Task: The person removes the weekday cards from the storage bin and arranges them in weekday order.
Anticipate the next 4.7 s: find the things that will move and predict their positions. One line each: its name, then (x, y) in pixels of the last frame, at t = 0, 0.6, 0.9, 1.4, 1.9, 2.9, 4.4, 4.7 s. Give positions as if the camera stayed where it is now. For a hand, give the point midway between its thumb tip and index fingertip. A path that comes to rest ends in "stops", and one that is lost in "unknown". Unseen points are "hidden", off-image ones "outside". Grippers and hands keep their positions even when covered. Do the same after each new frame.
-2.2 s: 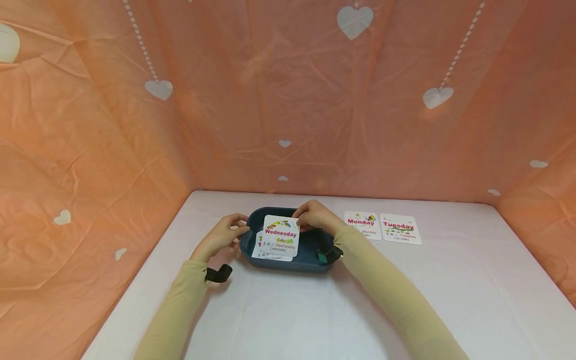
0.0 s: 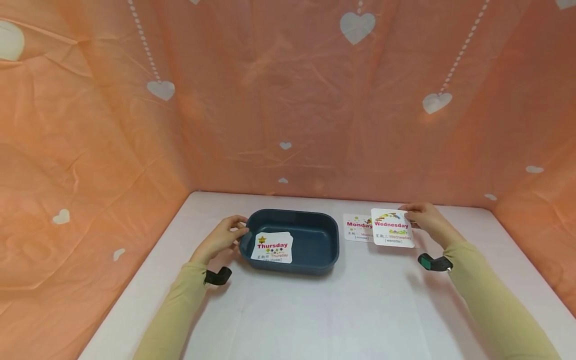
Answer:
Wednesday card: (392, 228) (414, 233) (426, 232) (434, 233) stops
right hand: (399, 213) (419, 219) (432, 219) (440, 221) (446, 223) (444, 226) (435, 207) (406, 196)

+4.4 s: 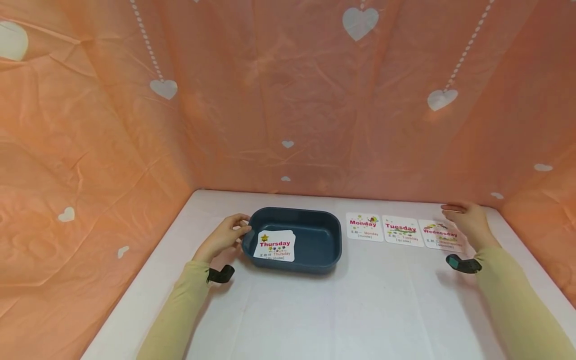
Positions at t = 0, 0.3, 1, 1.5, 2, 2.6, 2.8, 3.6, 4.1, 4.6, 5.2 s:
Thursday card: (275, 246) (275, 246) (275, 246) (275, 246) (275, 246) (275, 246) (275, 246) (274, 246) (274, 244) (275, 244) (289, 239)
right hand: (440, 206) (410, 195) (339, 191) (301, 203) (291, 209) (287, 221) (285, 223) (285, 230) (286, 235) (287, 237) (299, 228)

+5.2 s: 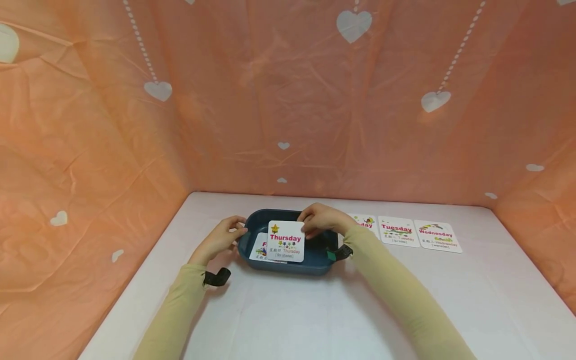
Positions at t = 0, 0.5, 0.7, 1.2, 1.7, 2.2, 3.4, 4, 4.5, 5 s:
Thursday card: (285, 241) (298, 231) (304, 226) (327, 222) (358, 228) (374, 245) (369, 263) stops
right hand: (296, 229) (308, 216) (315, 212) (340, 209) (371, 216) (385, 232) (377, 251) stops

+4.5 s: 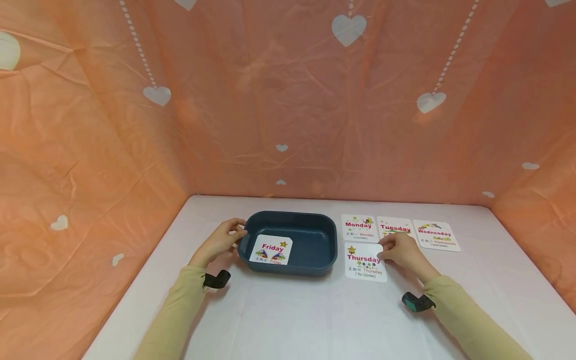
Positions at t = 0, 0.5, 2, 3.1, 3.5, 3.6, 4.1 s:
right hand: (377, 252) (376, 253) (321, 210) (286, 226) stops

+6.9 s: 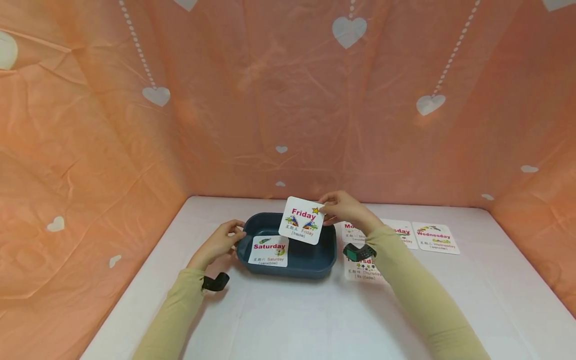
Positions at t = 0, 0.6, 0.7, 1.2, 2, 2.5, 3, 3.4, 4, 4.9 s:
Friday card: (302, 220) (338, 226) (342, 229) (363, 236) (395, 253) (405, 262) (409, 265) (409, 267) stops
right hand: (315, 210) (349, 212) (352, 214) (370, 221) (402, 239) (412, 247) (416, 250) (414, 254) stops

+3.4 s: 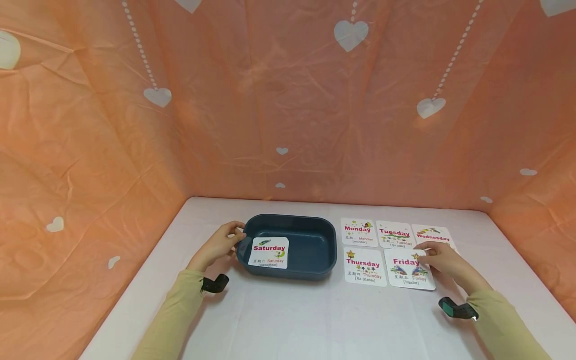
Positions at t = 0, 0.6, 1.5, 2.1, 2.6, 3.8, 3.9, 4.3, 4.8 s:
right hand: (414, 256) (413, 259) (413, 260) (410, 249) (377, 227) (293, 219) (291, 220) (287, 225) (280, 228)

